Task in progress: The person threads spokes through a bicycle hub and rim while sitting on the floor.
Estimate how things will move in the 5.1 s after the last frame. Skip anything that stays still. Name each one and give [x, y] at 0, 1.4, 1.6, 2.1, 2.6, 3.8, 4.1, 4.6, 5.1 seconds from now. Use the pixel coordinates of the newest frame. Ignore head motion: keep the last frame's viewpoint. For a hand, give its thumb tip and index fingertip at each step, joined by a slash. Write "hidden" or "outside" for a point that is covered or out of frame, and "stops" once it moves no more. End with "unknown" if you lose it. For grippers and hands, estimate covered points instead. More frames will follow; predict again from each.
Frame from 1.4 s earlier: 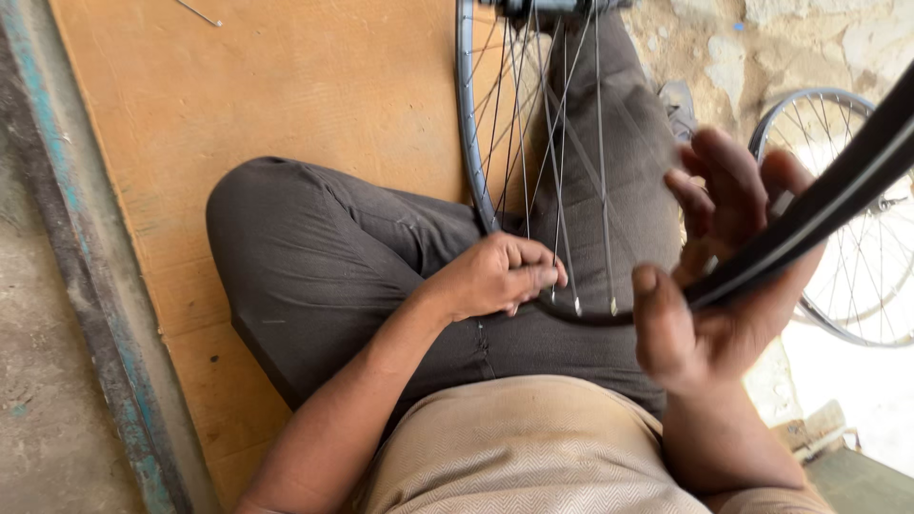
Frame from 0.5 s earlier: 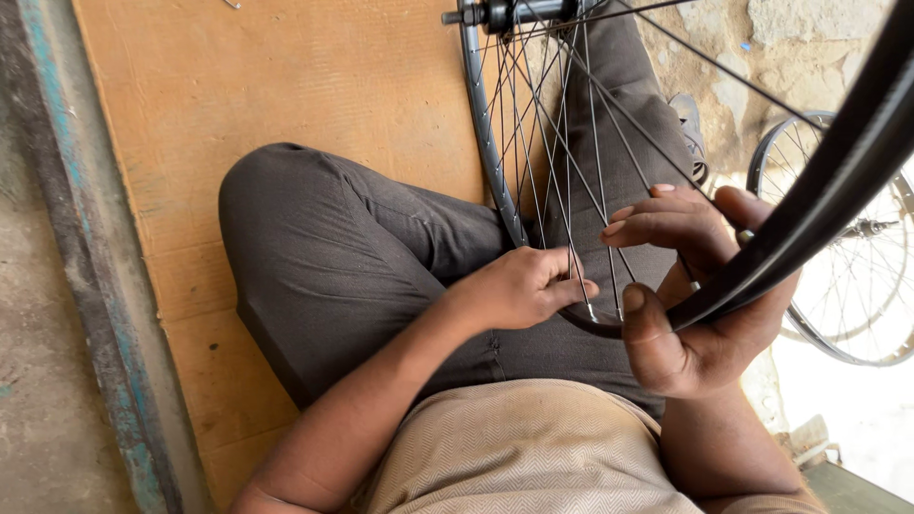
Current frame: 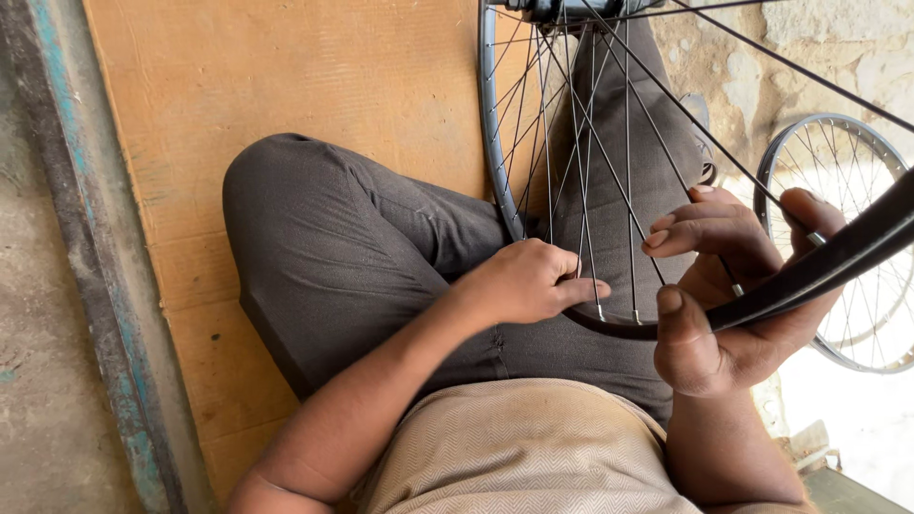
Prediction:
black spoked bicycle wheel: [574, 14] [580, 19] [589, 15] outside outside outside outside outside outside
left hand: [601, 293]/[567, 293] [599, 295]/[581, 294] [601, 292]/[571, 295] [605, 298]/[569, 291] [502, 90]/[485, 100] outside outside outside outside
right hand: [665, 281]/[787, 215] [672, 287]/[804, 215] [673, 290]/[811, 218] [684, 290]/[824, 214] outside outside outside outside outside

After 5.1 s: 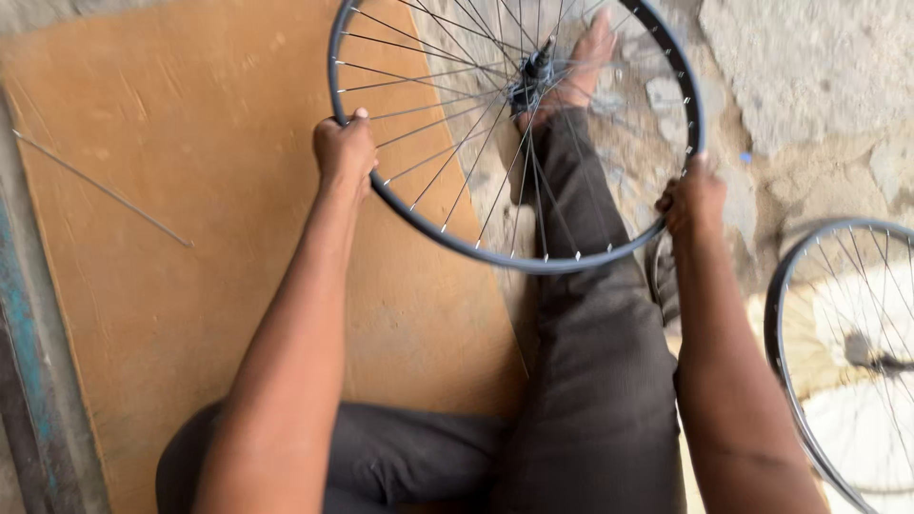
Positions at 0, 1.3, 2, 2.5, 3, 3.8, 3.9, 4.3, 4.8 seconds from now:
black spoked bicycle wheel: [531, 86] [427, 278] [504, 490] outside hidden hidden hidden outside outside
round silver spoke wrench: hidden hidden hidden hidden hidden outside outside outside [613, 498]
left hand: [364, 109]/[363, 130] [24, 434]/outside outside outside unknown
right hand: [707, 148]/[684, 169] [722, 311]/[711, 303] outside outside outside outside outside [515, 441]/[485, 464] [537, 488]/[501, 499]

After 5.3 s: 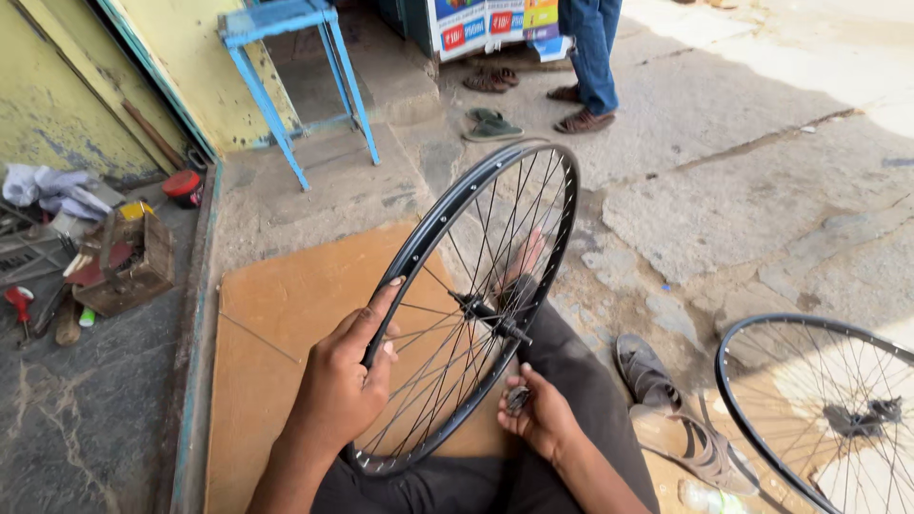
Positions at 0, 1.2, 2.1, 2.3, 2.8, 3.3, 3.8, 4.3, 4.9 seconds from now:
black spoked bicycle wheel: [486, 314] [472, 326] [472, 329] [470, 327] [459, 321] [459, 310] [465, 320] [458, 326] [471, 320]
round silver spoke wrench: [517, 401] [412, 344] [402, 350] [419, 356] [438, 359] [457, 361] [446, 367] [363, 355] [360, 342]
left hand: [385, 344]/[395, 278] [374, 377]/[367, 339] [376, 381]/[377, 341] [393, 388]/[393, 344] [427, 403]/[416, 356] [436, 403]/[417, 350] [415, 404]/[411, 363] [337, 388]/[335, 353] [331, 376]/[330, 341]
right hand: [522, 372]/[507, 386] [406, 371]/[427, 330] [411, 355]/[401, 330] [429, 355]/[407, 338] [409, 381]/[404, 365] [449, 377]/[450, 363] [423, 382]/[418, 348] [371, 381]/[365, 352] [357, 370]/[365, 340]

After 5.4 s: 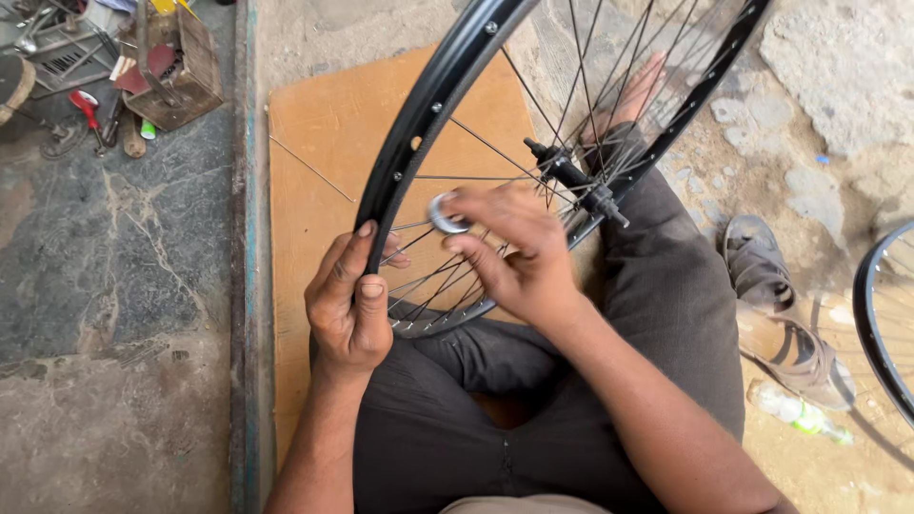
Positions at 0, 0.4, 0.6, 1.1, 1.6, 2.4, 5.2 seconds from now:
black spoked bicycle wheel: [571, 177] [572, 181] [572, 176] [566, 175] [543, 202] [535, 226] [668, 203]
black spoked bicycle wheel: [893, 314] [893, 314] [893, 314] [893, 314] [893, 314] [893, 314] outside
round silver spoke wrench: [450, 213] [412, 229] [409, 218] [427, 227] [509, 275] [572, 301] [493, 275]
left hand: [378, 279]/[371, 224] [380, 270]/[376, 218] [380, 270]/[373, 219] [387, 280]/[382, 227] [446, 327]/[424, 273] [496, 371]/[450, 283] [510, 243]/[490, 232]
right hand: [443, 243]/[446, 210] [412, 243]/[415, 200] [417, 260]/[417, 227] [417, 242]/[414, 207] [482, 270]/[460, 245] [531, 290]/[547, 241] outside

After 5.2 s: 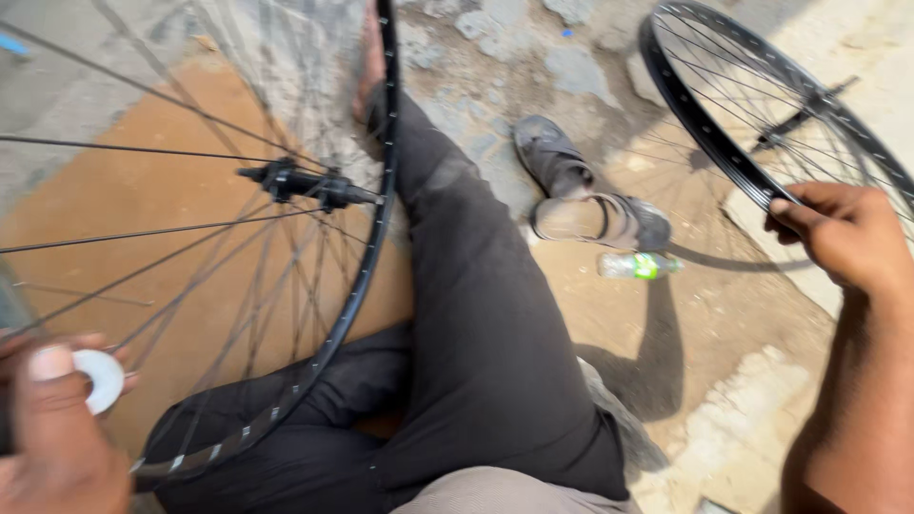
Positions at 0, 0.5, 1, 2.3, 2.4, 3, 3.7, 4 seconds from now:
black spoked bicycle wheel: [303, 184] [339, 178] [371, 172] outside outside [27, 325] [81, 171] outside
black spoked bicycle wheel: [793, 121] [827, 104] [794, 161] [647, 194] stops
round silver spoke wrench: [91, 381] [134, 362] [172, 345] hidden hidden hidden hidden hidden
right hand: [779, 204]/[774, 212] [823, 206]/[800, 192] [717, 283]/[703, 274] [189, 483]/[170, 456] [175, 462]/[161, 424] [115, 508]/[119, 446] [213, 262]/[199, 245] [232, 222]/[221, 214]

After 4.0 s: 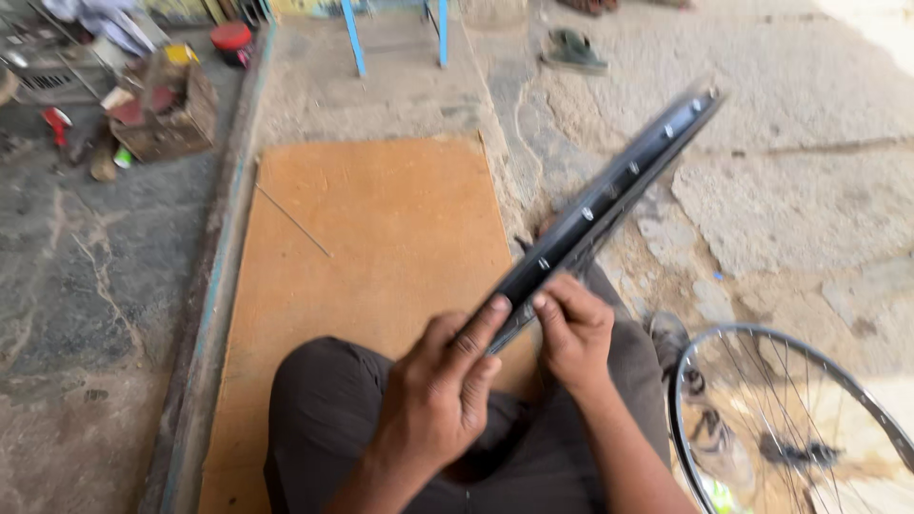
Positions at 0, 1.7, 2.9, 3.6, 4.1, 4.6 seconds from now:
black spoked bicycle wheel: [586, 236] [408, 280] [504, 267] [562, 281] [554, 270] [554, 254]
round silver spoke wrench: hidden [408, 363] [576, 380] [546, 346] [494, 294] hidden
left hand: [495, 353]/[499, 300] [97, 445]/[33, 413] [346, 341]/[326, 292] [456, 348]/[464, 296] [460, 344]/[460, 290] [486, 351]/[489, 296]
right hand: [539, 294]/[535, 284] [411, 368]/[398, 361] [589, 376]/[560, 366] [550, 354]/[544, 312] [497, 292]/[496, 269] [529, 284]/[490, 282]

